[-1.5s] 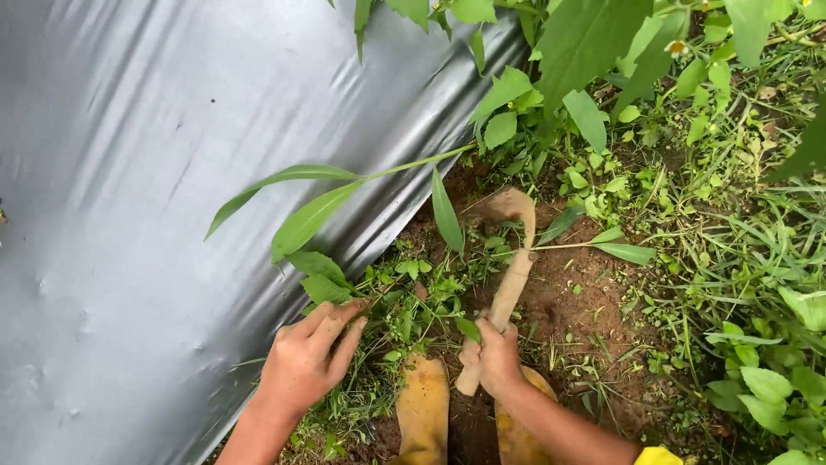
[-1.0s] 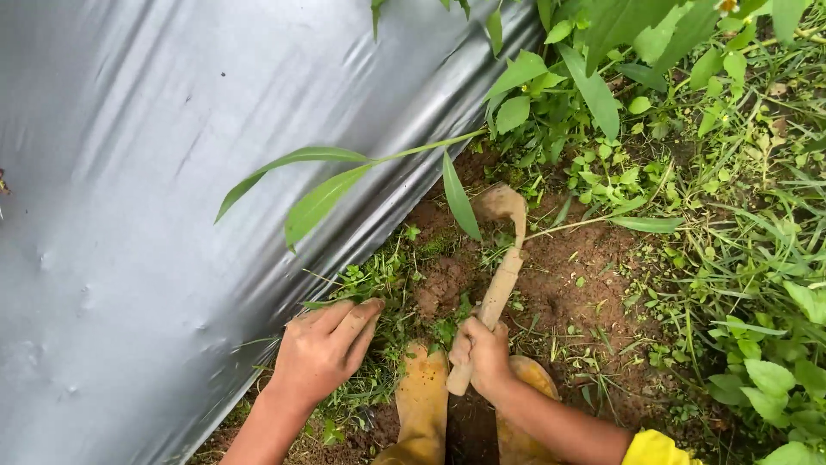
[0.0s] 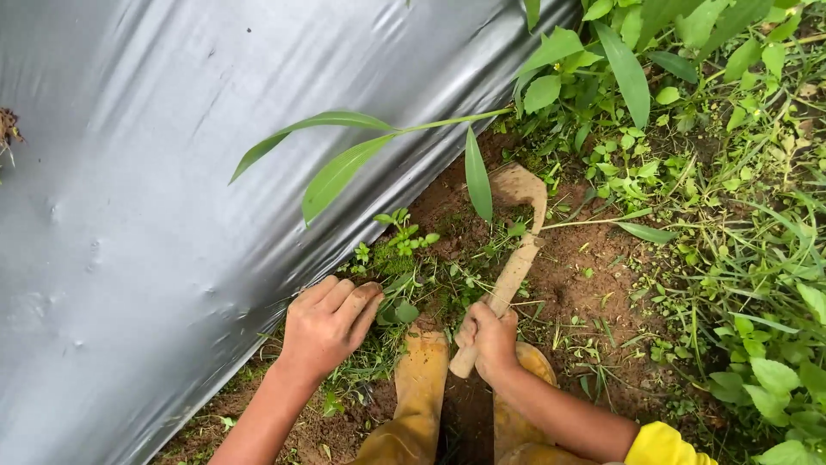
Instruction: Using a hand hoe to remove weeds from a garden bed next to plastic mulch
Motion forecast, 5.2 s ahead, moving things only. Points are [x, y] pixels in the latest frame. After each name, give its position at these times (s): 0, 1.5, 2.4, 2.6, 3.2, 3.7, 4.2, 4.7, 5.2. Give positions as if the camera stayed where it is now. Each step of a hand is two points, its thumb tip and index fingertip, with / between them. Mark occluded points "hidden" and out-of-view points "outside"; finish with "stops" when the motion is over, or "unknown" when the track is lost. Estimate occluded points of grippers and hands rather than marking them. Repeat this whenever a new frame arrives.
hand hoe with wooden handle: [519, 265] [566, 250] [612, 230] [538, 289] [637, 258] [579, 272] [620, 249] [573, 249] [519, 290]
bunch of leafy weeds: [394, 307] [388, 352] [358, 393] stops
left hand: [380, 295]/[376, 297] [403, 331]/[399, 307] [460, 259]/[455, 259] [503, 233]/[491, 232] [435, 312]/[444, 300] [382, 351]/[388, 360] [389, 355]/[390, 359] [388, 343]/[399, 353] [398, 346]/[400, 352]
right hand: [464, 317]/[471, 318] [533, 304]/[541, 293] [549, 290]/[557, 282] [516, 347]/[527, 336] [580, 300]/[597, 299] [544, 333]/[553, 317] [554, 304]/[565, 300] [520, 317]/[531, 311] [503, 342]/[517, 319]

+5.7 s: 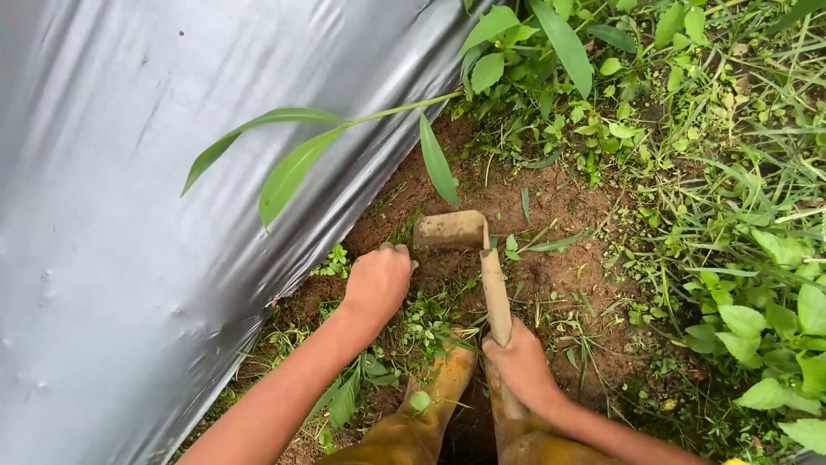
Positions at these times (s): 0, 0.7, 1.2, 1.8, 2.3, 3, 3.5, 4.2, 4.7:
hand hoe with wooden handle: [493, 282] [536, 252] [537, 255] [537, 253] [546, 252] [553, 254] stops
left hand: [413, 268]/[395, 268] [385, 283]/[388, 263] [344, 375]/[342, 374] [442, 263]/[451, 225] [402, 292]/[407, 287] [389, 283]/[407, 263] [398, 251]/[398, 245] [384, 258]/[377, 261] [398, 253]/[414, 242]
right hand: [486, 343]/[492, 331] [507, 310]/[519, 289] [510, 314]/[518, 300] [511, 308]/[525, 285] [523, 311]/[529, 301] stops

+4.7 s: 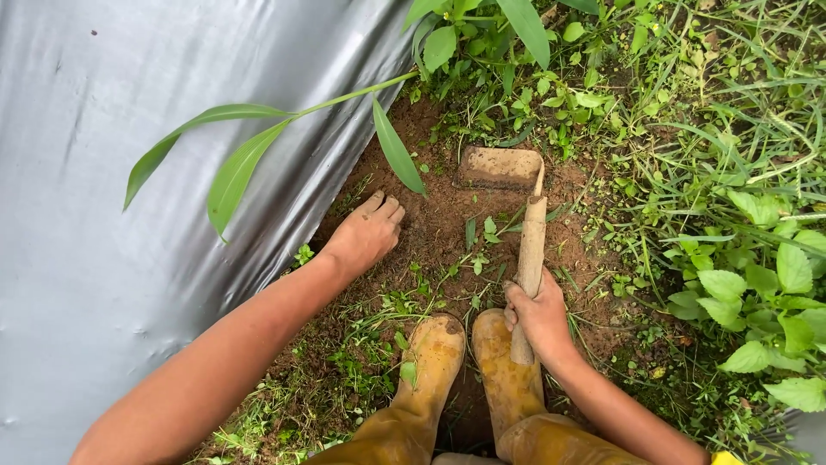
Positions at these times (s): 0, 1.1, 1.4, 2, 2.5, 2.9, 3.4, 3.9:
left hand: [372, 246]/[388, 233] [370, 269]/[371, 257] [358, 282]/[366, 273] [320, 291]/[362, 268] [311, 268]/[356, 261] [313, 272]/[345, 267] [331, 298]/[348, 288] [361, 303]/[364, 298]

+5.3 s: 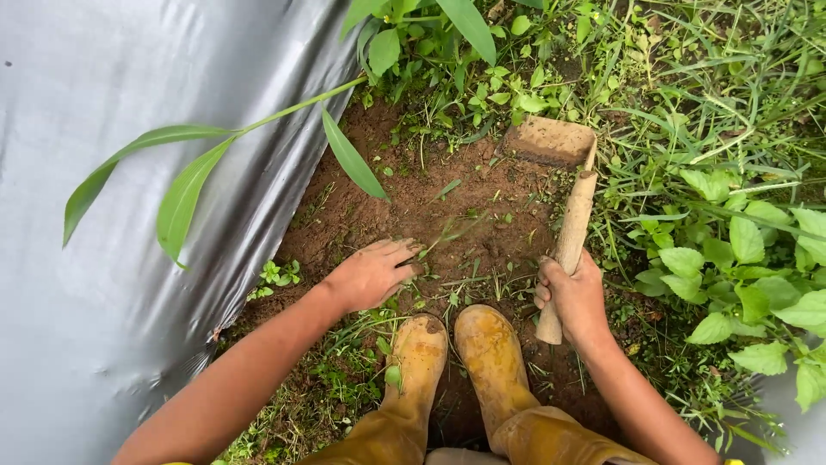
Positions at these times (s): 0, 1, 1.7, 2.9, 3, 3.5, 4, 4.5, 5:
hand hoe with wooden handle: [578, 207] [494, 221] [437, 269] [470, 248] stops
small bright green weed sprig: [276, 276] [276, 276] [276, 276] [276, 276] [276, 276] [276, 276] [287, 285] [284, 283] [366, 260]
left hand: [401, 286]/[418, 275] outside [357, 328]/[342, 338] [334, 338]/[364, 318] [321, 348]/[349, 330] [264, 280]/[302, 260] [293, 287]/[309, 275] [263, 284]/[296, 272] [355, 253]/[377, 257]
right hand: [544, 268]/[549, 259] [475, 291]/[480, 280] [455, 339]/[457, 329] [469, 316]/[480, 284] [469, 316]/[479, 284] [469, 313]/[478, 277] [470, 315]/[477, 279] [470, 314]/[476, 281] [469, 314]/[484, 274]

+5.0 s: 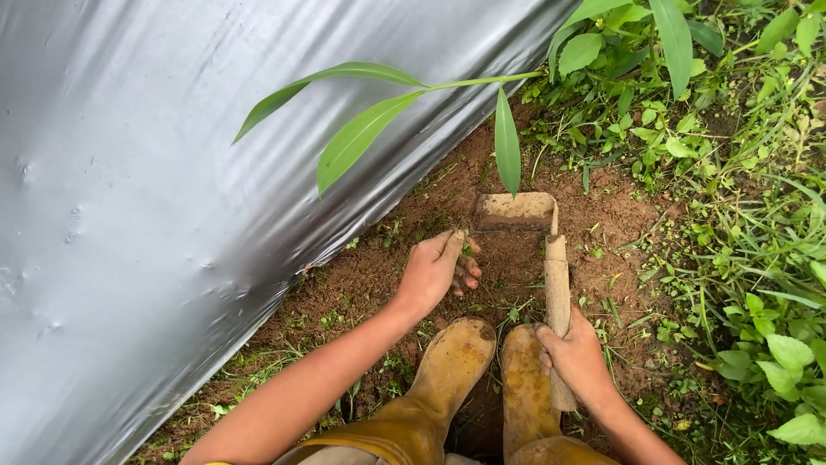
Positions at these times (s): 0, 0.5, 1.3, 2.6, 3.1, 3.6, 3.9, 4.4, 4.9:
left hand: [455, 238]/[473, 249] [427, 195]/[456, 193] [405, 241]/[426, 249] [416, 197]/[445, 190] [419, 193]/[447, 192] [423, 193]/[454, 193] [433, 191]/[457, 196] [455, 239]/[461, 230] [394, 299]/[434, 273]

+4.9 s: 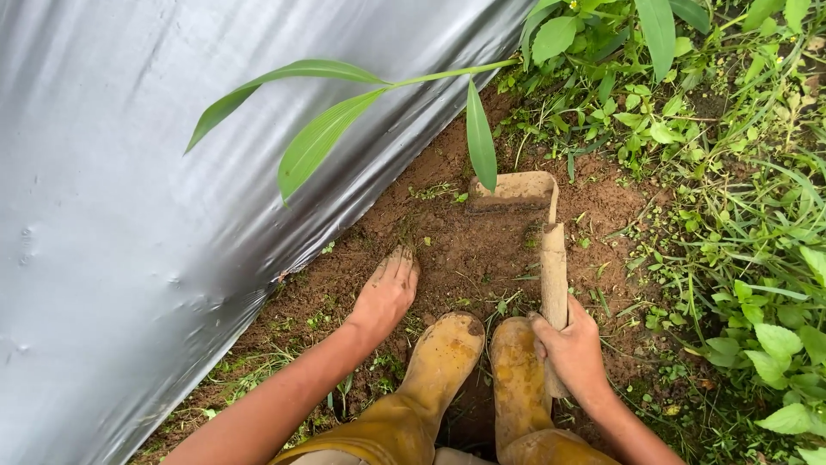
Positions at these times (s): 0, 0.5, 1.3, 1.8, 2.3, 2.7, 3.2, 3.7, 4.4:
hand hoe with wooden handle: [554, 254] [519, 270] [678, 195] [613, 212] [613, 243] [593, 271] [581, 263] stops
left hand: [381, 297]/[419, 269] [381, 266]/[408, 243] [416, 234]/[419, 228] [389, 303]/[409, 294] [385, 238]/[429, 223] [388, 247]/[419, 235] [415, 267]/[462, 256] [370, 293]/[403, 271] [395, 252]/[404, 238]
right hand: [536, 322]/[551, 290] [516, 325]/[528, 308] [592, 245]/[604, 230] [553, 277]/[565, 274] [562, 306]/[567, 302] [556, 338]/[562, 339] [548, 324]/[558, 303] stops

